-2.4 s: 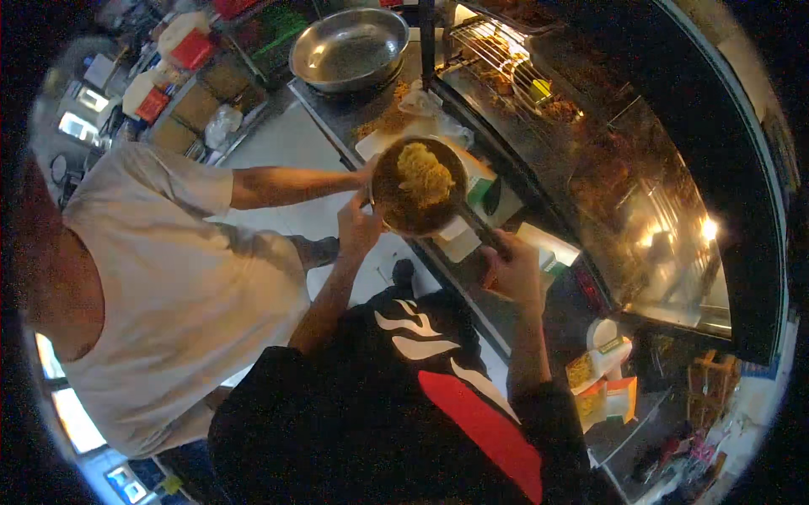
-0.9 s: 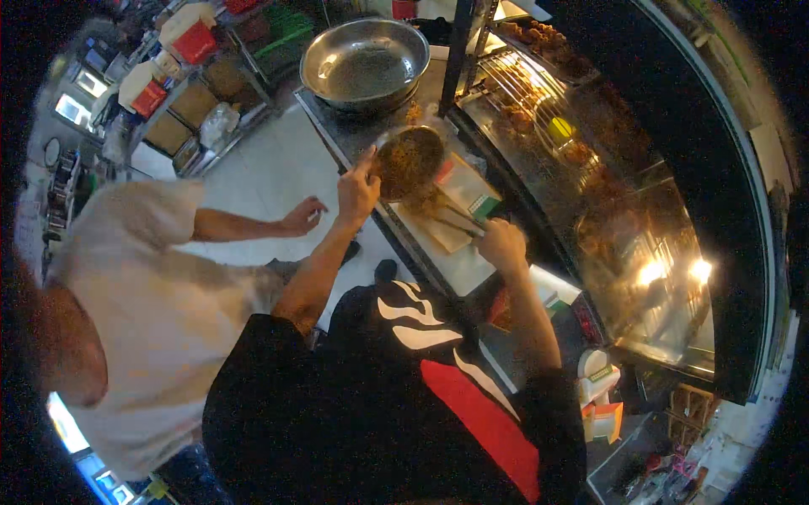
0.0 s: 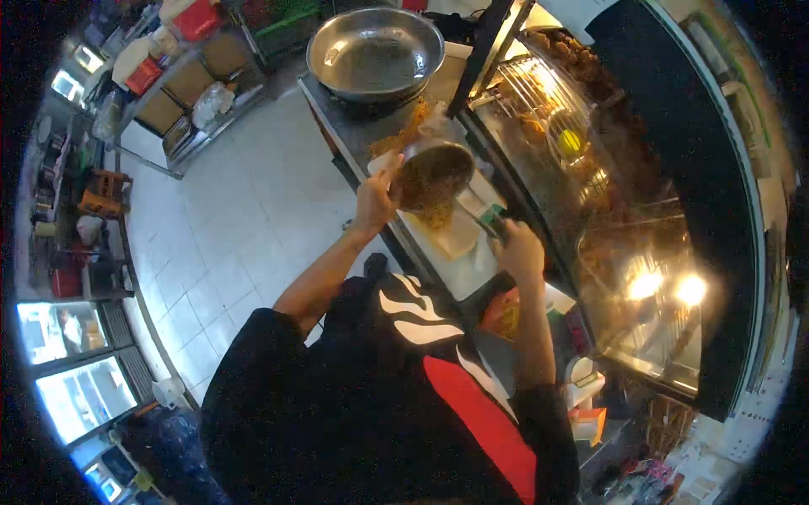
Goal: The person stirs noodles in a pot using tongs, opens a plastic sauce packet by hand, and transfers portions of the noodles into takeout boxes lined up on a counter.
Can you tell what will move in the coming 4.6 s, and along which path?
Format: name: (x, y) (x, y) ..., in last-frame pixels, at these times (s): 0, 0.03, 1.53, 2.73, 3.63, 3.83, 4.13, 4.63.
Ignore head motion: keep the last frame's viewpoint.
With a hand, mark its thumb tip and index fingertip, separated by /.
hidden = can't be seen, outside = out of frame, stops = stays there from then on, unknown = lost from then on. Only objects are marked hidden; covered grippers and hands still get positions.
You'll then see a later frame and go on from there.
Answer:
small steel pot: (432, 177) (431, 177) (435, 173) (451, 177) (452, 181) (456, 178) (453, 171) (448, 162)
metal tongs: (480, 213) (479, 213) (451, 224) (474, 216) (474, 220) (493, 222) (482, 229) (485, 225)
left hand: (396, 185)/(401, 155) (396, 185)/(399, 154) (399, 186)/(399, 153) (407, 180)/(417, 154) (408, 184)/(417, 164) (409, 187)/(420, 168) (407, 189)/(417, 165) (405, 183)/(412, 155)
right hand: (494, 240)/(502, 227) (496, 240)/(504, 225) (467, 244)/(469, 234) (490, 229)/(492, 221) (492, 238)/(496, 225) (498, 239)/(502, 225) (497, 251)/(502, 239) (501, 253)/(507, 241)

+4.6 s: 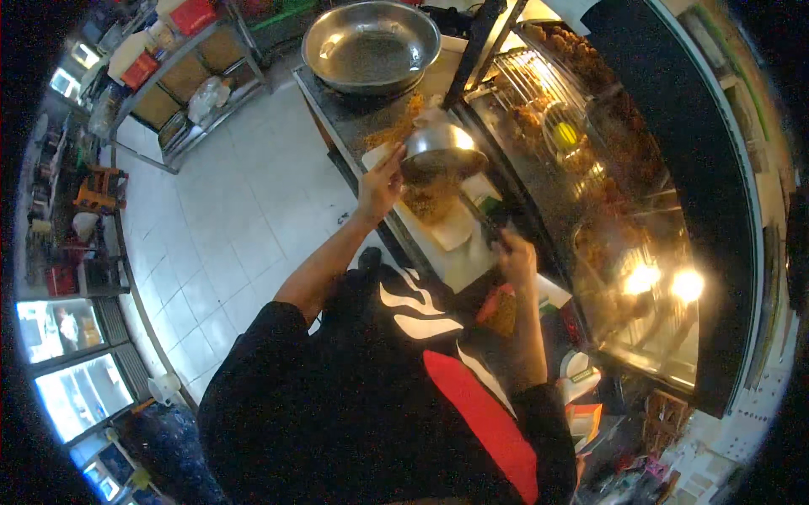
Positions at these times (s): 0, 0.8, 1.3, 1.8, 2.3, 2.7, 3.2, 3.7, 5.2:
small steel pot: (442, 154) (419, 144) (421, 142) (417, 149) (404, 145) (400, 138) (363, 128) (364, 129) (387, 122)
metal tongs: (480, 217) (525, 211) (579, 170) (504, 176) (450, 176) (465, 179) (449, 189) (427, 197) (457, 249)
clump of yellow noodles: (434, 198) (473, 156) (511, 99) (455, 102) (400, 140) (399, 150) (361, 139) (370, 143) (390, 140)
left hand: (399, 174)/(406, 147) (385, 166)/(383, 140) (385, 161)/(380, 137) (381, 170)/(376, 160) (368, 169)/(360, 160) (364, 162)/(358, 151) (340, 155)/(336, 142) (340, 154)/(340, 147) (356, 133)/(360, 129)
right hand: (496, 246)/(502, 234) (538, 252)/(547, 232) (588, 225)/(607, 203) (527, 215)/(539, 194) (473, 214)/(481, 203) (490, 225)/(501, 212) (459, 229)/(471, 220) (434, 232)/(445, 219) (473, 282)/(481, 279)

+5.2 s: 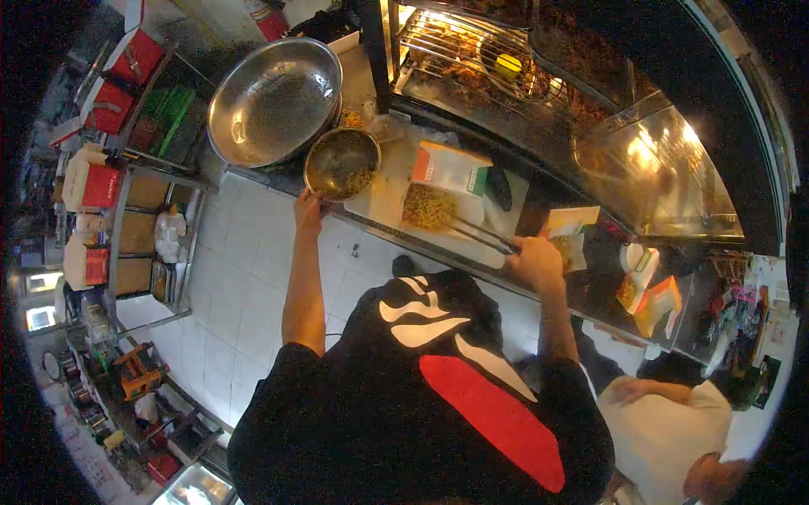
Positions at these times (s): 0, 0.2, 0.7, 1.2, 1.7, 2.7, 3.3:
metal tongs: (480, 235) (473, 237) (474, 249) (455, 255) (462, 263) (408, 187) (360, 179)
right hand: (513, 255)/(517, 247) (504, 252)/(504, 239) (507, 262)/(509, 248) (485, 276)/(491, 266) (493, 279)/(497, 268) (439, 221)/(451, 209) (360, 200)/(366, 195)

